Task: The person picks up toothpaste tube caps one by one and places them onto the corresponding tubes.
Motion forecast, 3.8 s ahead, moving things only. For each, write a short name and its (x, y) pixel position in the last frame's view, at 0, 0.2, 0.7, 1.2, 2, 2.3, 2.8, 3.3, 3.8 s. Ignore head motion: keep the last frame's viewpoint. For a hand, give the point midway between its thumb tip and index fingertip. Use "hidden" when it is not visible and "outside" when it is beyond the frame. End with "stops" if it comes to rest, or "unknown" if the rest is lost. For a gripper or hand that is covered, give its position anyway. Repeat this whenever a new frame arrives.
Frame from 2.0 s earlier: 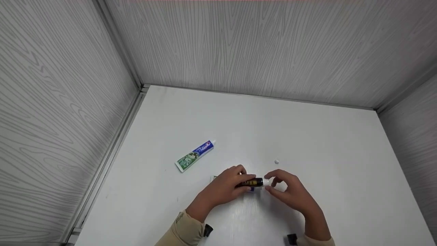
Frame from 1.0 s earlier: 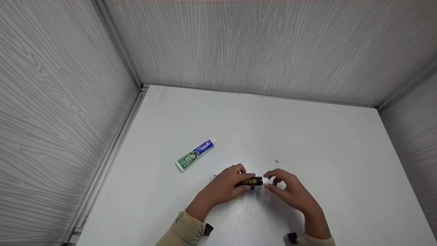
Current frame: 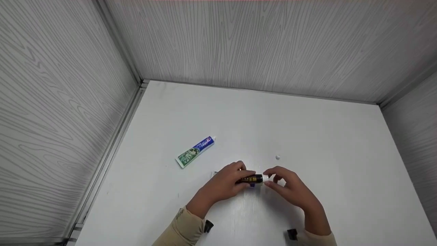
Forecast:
black toothpaste tube: (247, 179) (247, 180) (248, 179) (246, 175) (242, 169) (241, 169) (240, 171) (240, 166) (238, 166)
wide white tube cap: (266, 178) (266, 178) (265, 179) (265, 175) (259, 169) (258, 171) (256, 175) (256, 170) (256, 170)
left hand: (250, 176) (250, 176) (251, 176) (249, 172) (245, 166) (243, 166) (241, 165) (240, 165) (232, 161)
right hand: (261, 176) (260, 176) (260, 176) (263, 172) (266, 172) (267, 172) (267, 172) (269, 171) (273, 166)

